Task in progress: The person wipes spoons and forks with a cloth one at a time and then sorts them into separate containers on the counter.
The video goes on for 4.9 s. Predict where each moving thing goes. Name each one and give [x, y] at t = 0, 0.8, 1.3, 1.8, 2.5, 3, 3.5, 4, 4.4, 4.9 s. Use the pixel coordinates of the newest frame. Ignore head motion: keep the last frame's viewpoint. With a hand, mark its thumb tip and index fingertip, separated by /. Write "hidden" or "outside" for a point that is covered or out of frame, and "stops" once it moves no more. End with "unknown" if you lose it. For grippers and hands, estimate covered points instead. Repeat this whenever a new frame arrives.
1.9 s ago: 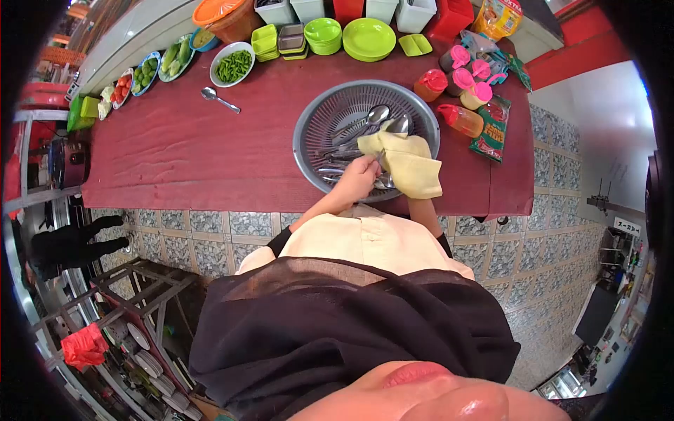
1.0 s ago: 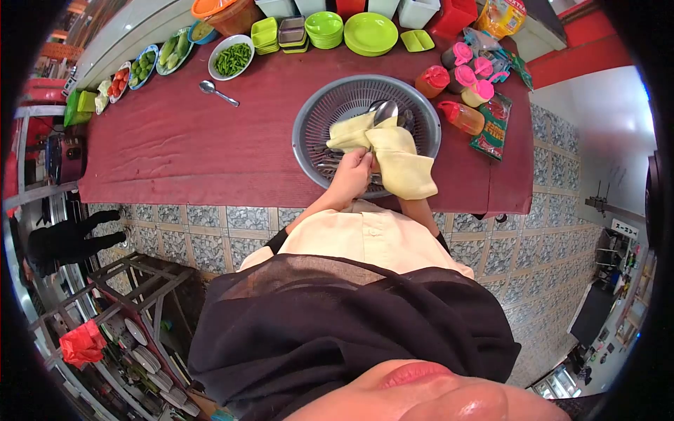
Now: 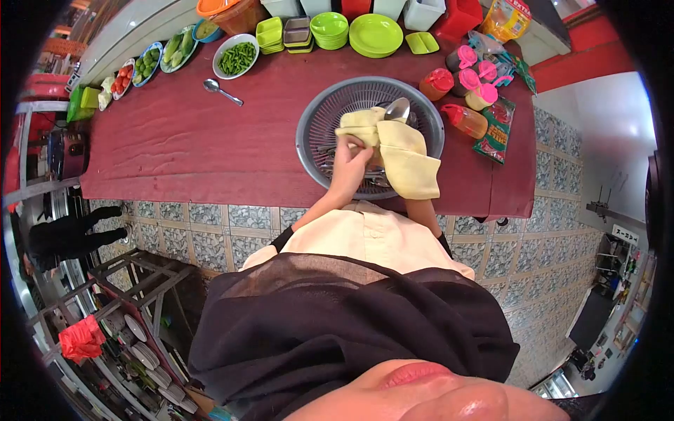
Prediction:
pale yellow cloth: [400, 152] [399, 160] [405, 142] [411, 134] [434, 146] [426, 155] [410, 155] [413, 152] [398, 157] [413, 147]
metal spoon: [386, 128] [363, 91] [376, 15] outside hidden hidden hidden hidden hidden hidden
metal spoon: hidden hidden hidden hidden hidden [363, 106] [384, 141] [374, 151] [386, 135] [379, 150]
left hand: [368, 144]/[364, 145] [345, 56]/[345, 53] outside outside [348, 125]/[349, 118] [357, 133]/[358, 133] [368, 159]/[366, 169] [354, 165]/[352, 173] [374, 160]/[375, 170] [368, 160]/[367, 171]
right hand: [419, 153]/[402, 140] [389, 168]/[394, 147] [385, 135]/[387, 133] [394, 127]/[396, 127] [427, 150]/[431, 144] [430, 156]/[424, 143] [419, 148]/[408, 139] [404, 152]/[407, 139] [413, 156]/[399, 142] [436, 146]/[418, 130]

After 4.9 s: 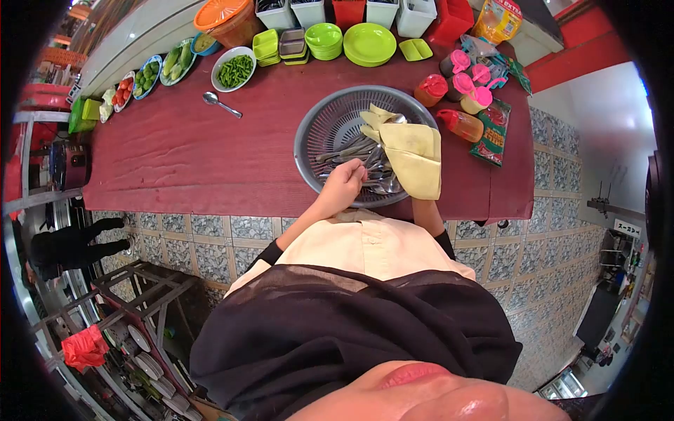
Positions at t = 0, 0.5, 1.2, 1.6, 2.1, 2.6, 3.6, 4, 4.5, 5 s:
pale yellow cloth: [410, 154] [406, 145] [391, 161] [411, 162] [415, 146] [418, 141] [424, 158] [430, 163] [398, 164] [408, 158]
metal spoon: [375, 158] [381, 146] [370, 133] outside outside outside hidden hidden hidden hidden
metal spoon: hidden hidden hidden hidden hidden hidden hidden [353, 105] [384, 143] [382, 166]
left hand: [364, 168]/[363, 179] [373, 168]/[373, 179] [366, 106]/[365, 107] outside outside outside [362, 140]/[356, 135] [349, 116]/[346, 114] [377, 157]/[375, 169] [383, 177]/[382, 189]
right hand: [432, 152]/[414, 136] [425, 153]/[409, 136] [413, 161]/[397, 145] [396, 162]/[393, 148] [398, 140]/[401, 137] [397, 137]/[401, 131] [426, 168]/[431, 155] [430, 164]/[430, 149] [410, 165]/[398, 151] [425, 158]/[411, 146]

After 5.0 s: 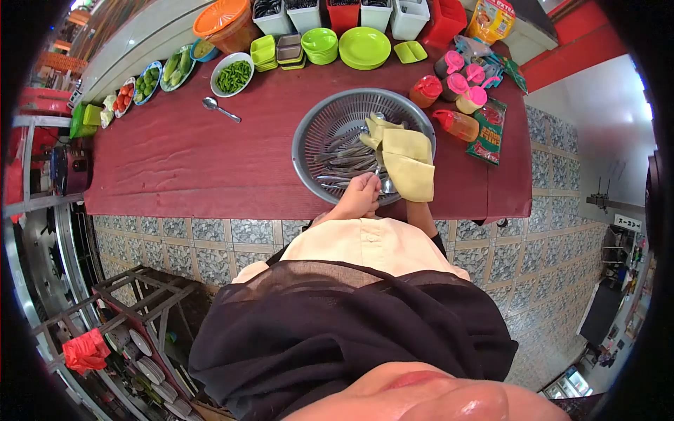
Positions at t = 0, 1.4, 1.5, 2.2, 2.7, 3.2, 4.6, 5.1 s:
pale yellow cloth: [404, 159] [399, 167] [393, 164] [402, 150] [412, 140] [427, 149] [400, 147] [386, 162]
metal spoon: [378, 166] [377, 158] [375, 165] outside outside hidden hidden hidden
metal spoon: hidden hidden hidden hidden hidden hidden [369, 159] [368, 136]
left hand: [378, 177]/[378, 189] [368, 133]/[364, 128] [372, 127]/[369, 123] outside outside [359, 98]/[357, 96] [366, 174]/[365, 186] [368, 157]/[376, 163]
right hand: [421, 158]/[406, 147] [411, 150]/[395, 141] [415, 157]/[395, 142] [387, 151]/[385, 142] [396, 133]/[396, 131] [421, 149]/[429, 130] [417, 149]/[402, 134] [394, 156]/[381, 142]

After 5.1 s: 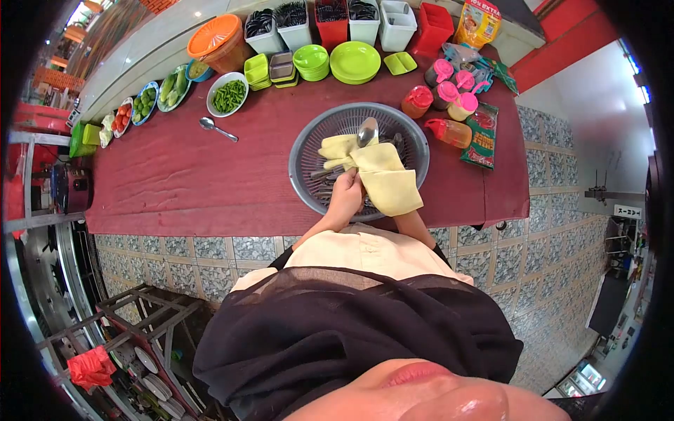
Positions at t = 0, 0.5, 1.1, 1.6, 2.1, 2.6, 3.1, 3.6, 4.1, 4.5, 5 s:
pale yellow cloth: [381, 175] [387, 172] [404, 164] [406, 156] [418, 154] [412, 168] [408, 168] [384, 167] [397, 164] [390, 164] [379, 160]
metal spoon: [361, 151] [369, 166] [334, 0] outside hidden hidden hidden hidden hidden hidden hidden
metal spoon: hidden hidden hidden hidden hidden hidden [336, 144] [373, 164] [366, 177] [370, 176] [366, 150]
left hand: [363, 171]/[371, 176] [363, 130]/[363, 124] outside outside [353, 138]/[344, 131] [353, 159]/[351, 153] [329, 155]/[327, 155] [365, 182]/[368, 189] [358, 190]/[357, 199] [364, 184]/[367, 192] [359, 177]/[367, 181]
right hand: [388, 168]/[375, 155] [401, 170]/[384, 152] [386, 165]/[384, 155] [390, 155]/[388, 147] [406, 159]/[413, 140] [415, 170]/[415, 157] [408, 166]/[404, 152] [391, 168]/[379, 158] [398, 160]/[391, 149] [388, 161]/[382, 150] [378, 169]/[372, 157]

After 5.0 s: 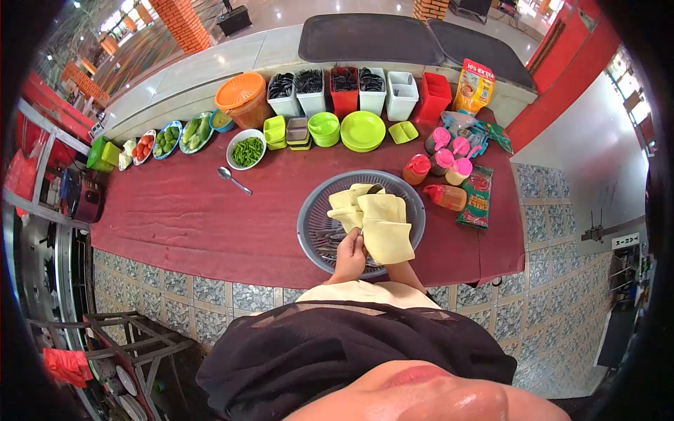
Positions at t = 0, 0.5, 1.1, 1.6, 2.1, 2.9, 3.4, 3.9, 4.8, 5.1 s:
pale yellow cloth: [379, 222] [384, 230] [398, 224] [408, 209] [423, 214] [416, 235] [410, 234] [387, 238] [379, 227] [380, 241]
metal spoon: [368, 213] [371, 213] [349, 139] [369, 62] hidden hidden hidden hidden hidden hidden
metal spoon: hidden hidden hidden hidden hidden hidden [361, 195] [362, 240] [370, 217] [369, 242]
left hand: [360, 236]/[366, 240] [358, 225]/[354, 229] [322, 114]/[322, 116] [369, 56]/[369, 52] [360, 132]/[360, 130] [360, 209]/[358, 208] [357, 205]/[358, 208] [361, 243]/[360, 253] [359, 229]/[363, 239] [354, 212]/[356, 208]
right hand: [378, 230]/[373, 219] [371, 233]/[370, 220] [384, 231]/[379, 221] [383, 208]/[390, 205] [410, 214]/[412, 205] [406, 238]/[414, 224] [395, 237]/[400, 224] [371, 240]/[371, 224] [365, 231]/[369, 211] [364, 242]/[362, 229]

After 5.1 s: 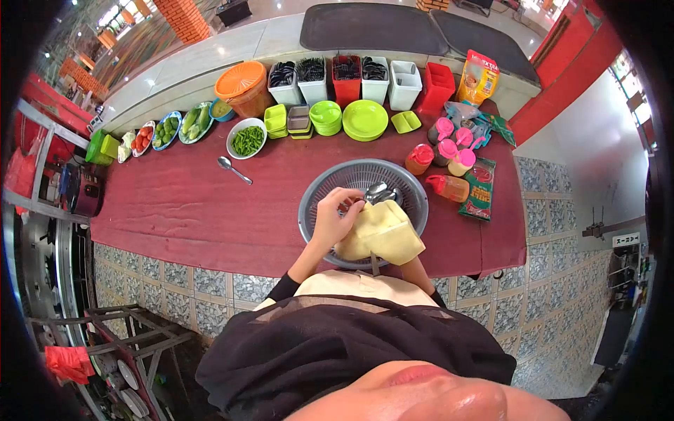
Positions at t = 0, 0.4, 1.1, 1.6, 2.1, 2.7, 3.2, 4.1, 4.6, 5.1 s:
pale yellow cloth: [382, 232] [377, 229] [400, 200] [407, 212] [403, 220] [406, 228] [402, 225] [397, 217] [394, 215] [391, 222]
metal spoon: [372, 232] [350, 182] [373, 51] hidden hidden hidden hidden hidden hidden hidden
metal spoon: hidden hidden hidden hidden hidden hidden [345, 204] [362, 222] [364, 220] [378, 198]
left hand: [357, 201]/[359, 197] [335, 158]/[336, 154] [373, 43]/[374, 41] [368, 101]/[365, 100] [361, 210]/[357, 206] [345, 206]/[343, 205] [336, 216]/[331, 214] [354, 228]/[351, 236] [353, 232]/[350, 242] [358, 211]/[355, 212]
right hand: [366, 232]/[364, 219] [364, 227]/[364, 216] [380, 190]/[392, 181] [392, 209]/[393, 200] [409, 220]/[411, 208] [411, 225]/[410, 212] [411, 220]/[409, 206] [408, 209]/[390, 199] [412, 217]/[397, 200] [371, 222]/[367, 203]

